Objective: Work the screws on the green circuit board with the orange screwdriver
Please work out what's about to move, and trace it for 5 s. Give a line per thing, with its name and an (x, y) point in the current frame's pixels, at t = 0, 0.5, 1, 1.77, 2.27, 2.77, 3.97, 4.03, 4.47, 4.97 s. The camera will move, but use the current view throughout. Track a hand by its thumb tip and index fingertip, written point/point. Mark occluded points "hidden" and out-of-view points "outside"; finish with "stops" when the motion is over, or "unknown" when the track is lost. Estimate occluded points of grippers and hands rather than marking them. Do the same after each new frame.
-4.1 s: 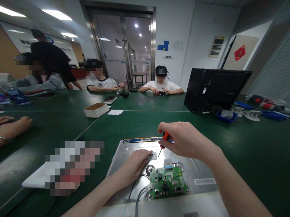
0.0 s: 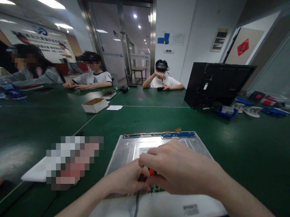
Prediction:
right hand: (150, 178)/(151, 174) (153, 181)/(151, 177) (151, 184)/(153, 174) (149, 179)/(151, 173) (157, 183)/(156, 180) (152, 188)/(153, 178) (149, 178)/(152, 176) (149, 178)/(153, 176) (158, 182)/(155, 180) (151, 188)/(152, 177)

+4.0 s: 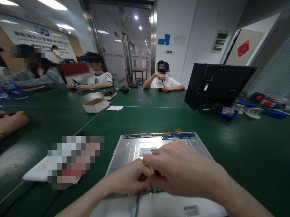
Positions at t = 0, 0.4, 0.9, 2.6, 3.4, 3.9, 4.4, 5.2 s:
right hand: (150, 178)/(154, 176) (158, 182)/(155, 180) (151, 188)/(152, 177) (157, 185)/(156, 179) (160, 188)/(158, 181) (156, 188)/(156, 179) (154, 182)/(156, 175) (159, 182)/(156, 176)

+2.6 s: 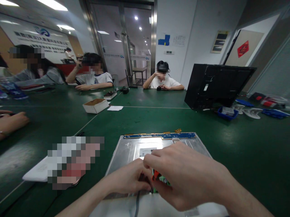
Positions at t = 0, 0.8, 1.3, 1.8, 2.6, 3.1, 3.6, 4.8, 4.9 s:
orange screwdriver: (156, 175) (157, 175) (158, 175) (158, 172) (156, 172) (157, 169) stops
right hand: (157, 186)/(156, 179) (160, 189)/(158, 182) (156, 189)/(156, 179) (154, 182)/(156, 175) (159, 183)/(156, 177) (157, 181)/(155, 173) (155, 176)/(156, 169) (153, 178)/(152, 168) (154, 182)/(154, 171)

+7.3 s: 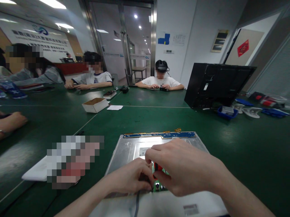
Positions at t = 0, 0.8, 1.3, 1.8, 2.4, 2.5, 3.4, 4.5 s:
right hand: (158, 176)/(157, 171) (153, 172)/(152, 165) (156, 172)/(154, 168) (159, 180)/(155, 173) (157, 180)/(155, 172) (158, 179)/(156, 173) (157, 178)/(154, 172) (152, 180)/(154, 171)

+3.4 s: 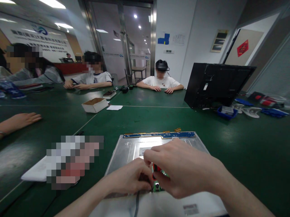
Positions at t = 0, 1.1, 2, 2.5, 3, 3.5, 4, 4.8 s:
right hand: (157, 178)/(154, 172) (152, 180)/(154, 172) (158, 184)/(155, 175) (153, 181)/(155, 174) (151, 175)/(154, 170) (155, 180)/(154, 173) (156, 182)/(154, 173) (155, 183)/(155, 175)

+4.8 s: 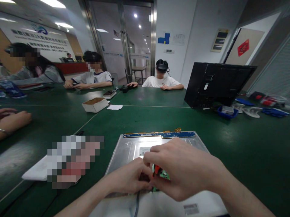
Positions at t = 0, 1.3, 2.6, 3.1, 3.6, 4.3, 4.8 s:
right hand: (155, 182)/(155, 175) (150, 172)/(154, 169) (142, 179)/(152, 167) (151, 173)/(152, 170) (149, 174)/(152, 165) (152, 180)/(151, 170) (152, 174)/(154, 171)

